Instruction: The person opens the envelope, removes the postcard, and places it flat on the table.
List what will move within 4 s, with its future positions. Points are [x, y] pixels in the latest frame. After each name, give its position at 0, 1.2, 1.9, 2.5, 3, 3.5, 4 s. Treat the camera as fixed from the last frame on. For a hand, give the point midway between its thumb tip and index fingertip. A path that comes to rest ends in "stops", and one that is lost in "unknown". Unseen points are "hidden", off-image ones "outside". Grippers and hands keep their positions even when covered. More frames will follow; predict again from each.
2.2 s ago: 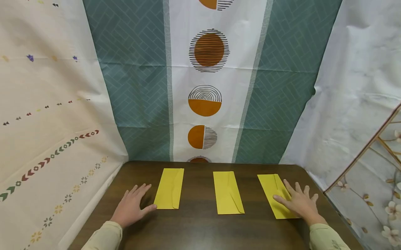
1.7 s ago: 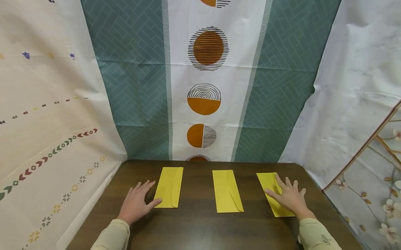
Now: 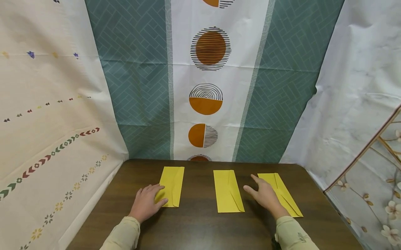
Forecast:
right hand: [246, 181] [225, 181] [213, 185] [200, 189] [189, 191] [177, 193] [172, 196]

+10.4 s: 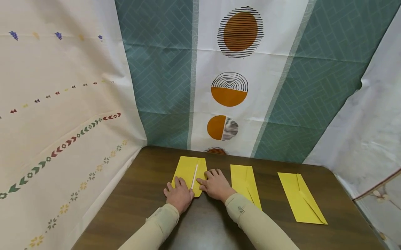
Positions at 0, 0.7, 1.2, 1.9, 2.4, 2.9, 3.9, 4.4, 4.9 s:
right hand: [196, 184] [193, 185] [194, 183] [197, 177] [197, 177] [204, 171] stops

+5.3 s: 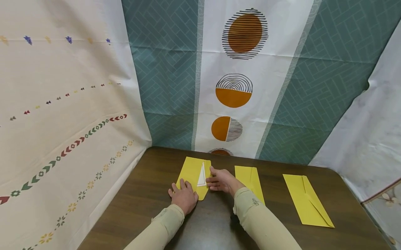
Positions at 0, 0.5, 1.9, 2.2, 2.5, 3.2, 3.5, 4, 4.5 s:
white postcard with red design: [202, 176] [201, 176] [200, 176] [202, 175] [206, 176] [219, 174] [224, 175] [216, 179] [213, 181]
right hand: [208, 171] [203, 176] [198, 182] [203, 181] [216, 181] [229, 182] [234, 182] [226, 186] [223, 189]

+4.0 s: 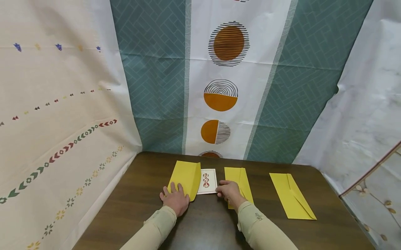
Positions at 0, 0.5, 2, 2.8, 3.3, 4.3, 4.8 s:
left hand: [181, 191] [181, 191] [178, 193] [189, 187] [207, 195] [231, 203] unknown
right hand: [216, 187] [213, 189] [220, 188] [255, 181] [253, 187] [242, 189] [238, 191]

